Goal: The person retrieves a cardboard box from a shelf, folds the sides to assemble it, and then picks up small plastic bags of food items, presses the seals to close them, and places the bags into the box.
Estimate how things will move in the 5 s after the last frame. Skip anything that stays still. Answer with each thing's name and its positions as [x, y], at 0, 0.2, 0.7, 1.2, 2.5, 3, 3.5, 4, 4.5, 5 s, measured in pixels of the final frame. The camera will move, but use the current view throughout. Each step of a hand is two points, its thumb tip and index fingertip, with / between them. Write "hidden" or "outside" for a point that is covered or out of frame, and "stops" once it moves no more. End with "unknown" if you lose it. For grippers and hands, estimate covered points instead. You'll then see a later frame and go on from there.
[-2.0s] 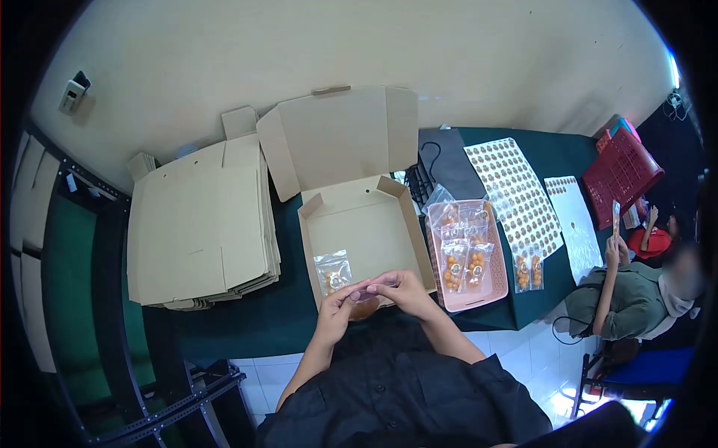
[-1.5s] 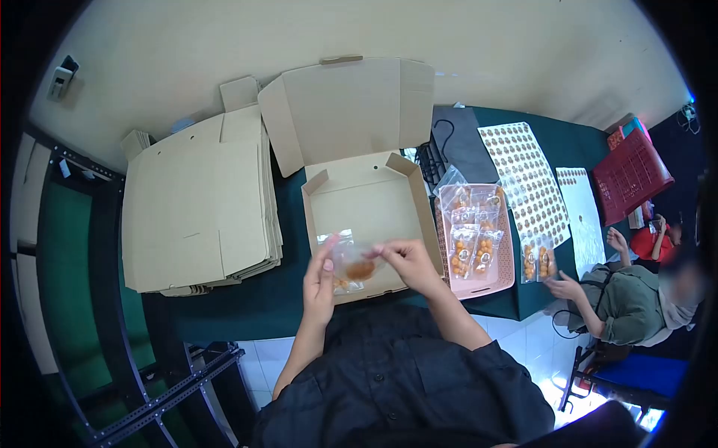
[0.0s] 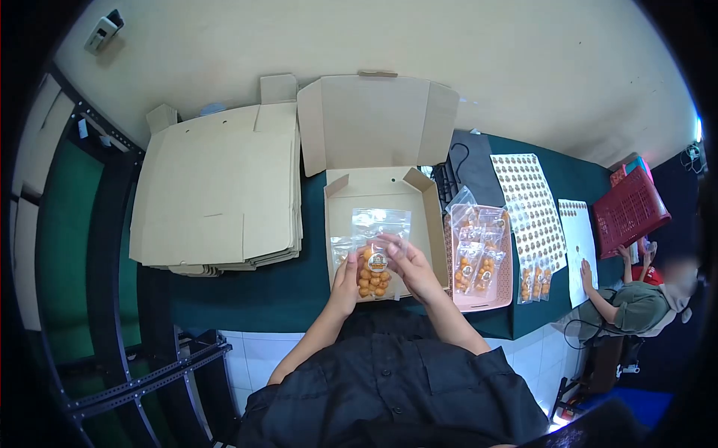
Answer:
clear zip bag of orange snacks: [377, 255] [376, 267] [423, 252] [368, 267] [373, 263] stops
clear zip bag of orange snacks: [487, 270] [487, 270] [487, 270] [487, 270] [483, 251] [445, 258] [445, 257] [440, 261] stops
left hand: [357, 255]/[373, 250] [377, 279]/[375, 260] [361, 276]/[359, 263] [346, 263]/[346, 257] [441, 265]/[438, 251] [442, 263]/[437, 252] [451, 268]/[438, 247] [446, 276]/[431, 252] [451, 279]/[436, 256] [439, 270]/[426, 253]
right hand: [388, 251]/[378, 241] [383, 260]/[372, 253] [434, 253]/[430, 248] [375, 275]/[379, 254] [486, 258]/[487, 245] [456, 263]/[447, 250] [458, 260]/[446, 259] [450, 266]/[441, 265] [455, 261]/[443, 261] [457, 266]/[444, 261]

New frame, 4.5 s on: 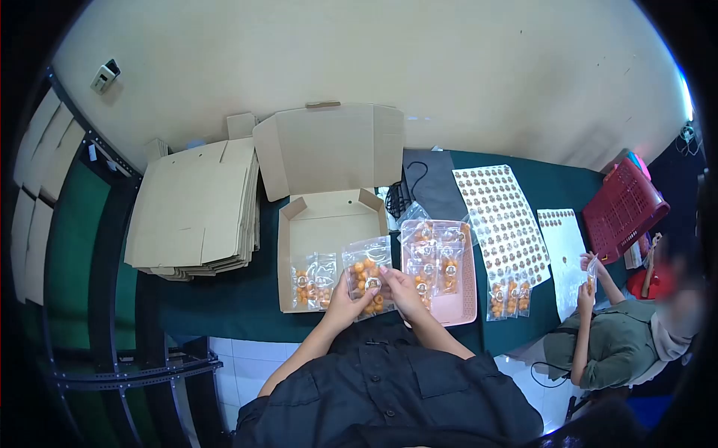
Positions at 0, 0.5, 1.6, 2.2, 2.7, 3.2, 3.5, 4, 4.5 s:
clear zip bag of orange snacks: [368, 277] [365, 274] [367, 273] [368, 301] [363, 284] [301, 305] [285, 307] [268, 291] [289, 308]
left hand: [374, 288]/[362, 267] [360, 278]/[353, 263] [368, 287]/[359, 269] [368, 285]/[364, 280] [336, 274]/[339, 258] [294, 299]/[300, 295] [268, 313]/[276, 311] [277, 323]/[257, 292] [285, 312]/[295, 304]
right hand: [381, 271]/[373, 272] [377, 275]/[368, 271] [377, 273]/[375, 265] [379, 276]/[374, 274] [385, 272]/[376, 262] [303, 290]/[309, 273] [297, 303]/[296, 300] [283, 304]/[280, 289] [297, 309]/[294, 300]

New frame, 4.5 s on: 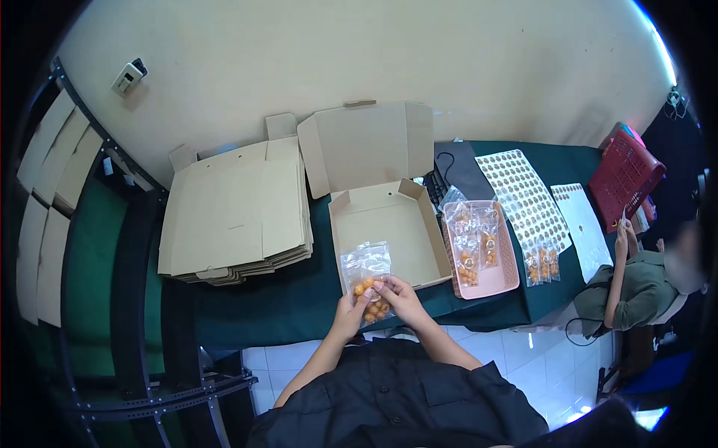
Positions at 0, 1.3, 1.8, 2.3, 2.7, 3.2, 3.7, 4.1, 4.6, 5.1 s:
clear zip bag of orange snacks: [368, 288] [424, 262] [374, 272] [369, 263] [335, 258] [347, 270] [350, 294] [351, 287] [415, 259] [391, 268]
left hand: [367, 291]/[371, 283] [409, 265]/[392, 248] [368, 262]/[375, 257] [340, 263]/[345, 249] [342, 269]/[336, 254] [343, 270]/[346, 255] [340, 279]/[336, 264] [327, 272]/[337, 263] [329, 274]/[340, 268] [346, 275]/[355, 272]
right hand: [378, 286]/[370, 280] [433, 251]/[421, 248] [382, 251]/[385, 247] [400, 238]/[392, 243] [368, 250]/[365, 240] [357, 262]/[349, 258] [356, 274]/[349, 275] [365, 264]/[356, 270] [408, 249]/[424, 242] [397, 268]/[407, 262]

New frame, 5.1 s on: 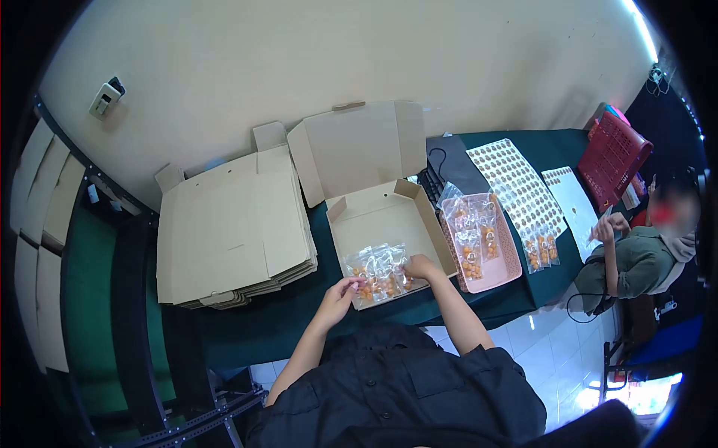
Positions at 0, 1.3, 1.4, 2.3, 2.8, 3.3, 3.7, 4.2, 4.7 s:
clear zip bag of orange snacks: [395, 270] hidden hidden hidden [424, 239] stops
clear zip bag of orange snacks: [469, 256] [402, 250] [403, 250] [412, 255] [414, 260] [413, 258] [406, 257] [406, 252] [418, 259]
left hand: [356, 285]/[364, 281] [403, 249]/[398, 240] [400, 249]/[397, 241] [420, 268]/[409, 248] [423, 272]/[411, 249] [419, 263]/[408, 247] [405, 257]/[399, 249] [405, 252]/[398, 244] [429, 271]/[413, 244]
right hand: [401, 269]/[410, 262] [416, 243]/[407, 243] [419, 238]/[407, 243] [417, 256]/[413, 249] [421, 254]/[410, 252] [420, 250]/[410, 249] [418, 250]/[406, 251] [413, 246]/[401, 245] [430, 237]/[424, 233]

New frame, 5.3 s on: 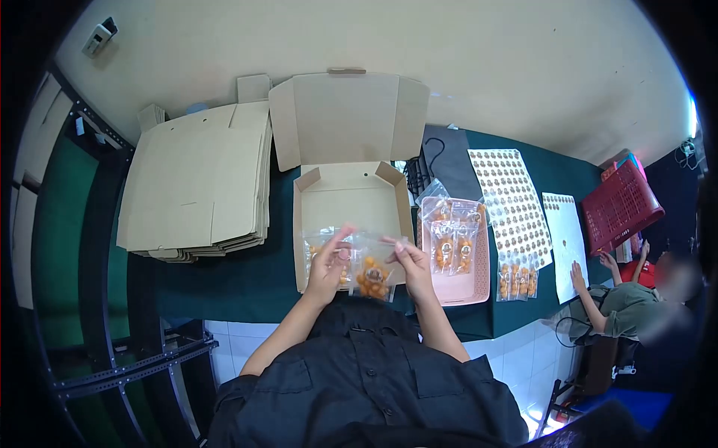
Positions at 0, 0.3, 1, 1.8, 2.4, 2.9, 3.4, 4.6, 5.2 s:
clear zip bag of orange snacks: [372, 268] [362, 259] [381, 241] [368, 264] [372, 259] [394, 221] [374, 254] stops
left hand: [345, 249]/[352, 233] [365, 263]/[362, 239] [336, 243]/[342, 226] [368, 274]/[365, 253] [376, 286]/[367, 257] [346, 262]/[324, 236] [346, 282]/[327, 252] [450, 245]/[446, 238] [442, 241]/[442, 244]
right hand: [391, 251]/[379, 255] [374, 257]/[367, 241] [401, 240]/[389, 235] [396, 236]/[385, 232] [376, 251]/[367, 247] [397, 220]/[402, 210] [378, 256]/[394, 234] [461, 251]/[457, 246] [459, 244]/[453, 238]

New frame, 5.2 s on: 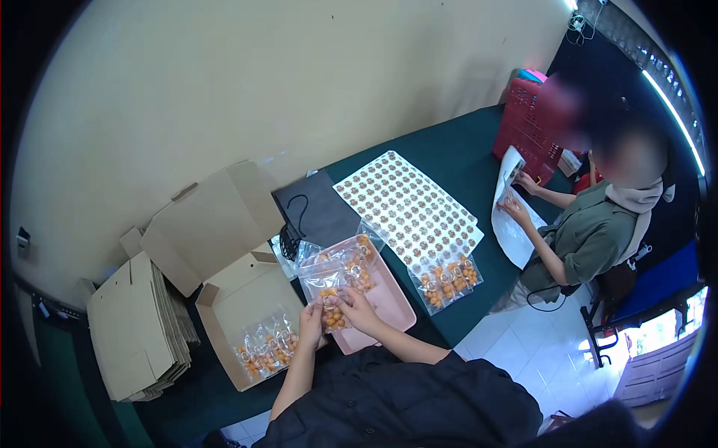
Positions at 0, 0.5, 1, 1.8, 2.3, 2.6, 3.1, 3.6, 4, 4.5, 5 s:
clear zip bag of orange snacks: [330, 300] [329, 304] [328, 306] [333, 309] [336, 307] [336, 315] [327, 313] [299, 317] [314, 330] [279, 319] [298, 304]
left hand: [321, 302]/[328, 301] [321, 301]/[329, 296] [313, 304]/[324, 299] [337, 313]/[332, 304] [341, 316]/[334, 301] [332, 310]/[323, 296] [290, 305]/[299, 296] [301, 316]/[303, 305] [287, 324]/[305, 315] [291, 327]/[268, 314] [280, 326]/[284, 321]
right hand: [333, 299]/[331, 293] [331, 302]/[328, 295] [335, 302]/[330, 296] [336, 302]/[332, 299] [340, 297]/[334, 299] [337, 300]/[333, 295] [333, 293]/[324, 296] [304, 300]/[302, 285] [316, 307]/[307, 307] [287, 310]/[276, 305] [298, 310]/[297, 302]

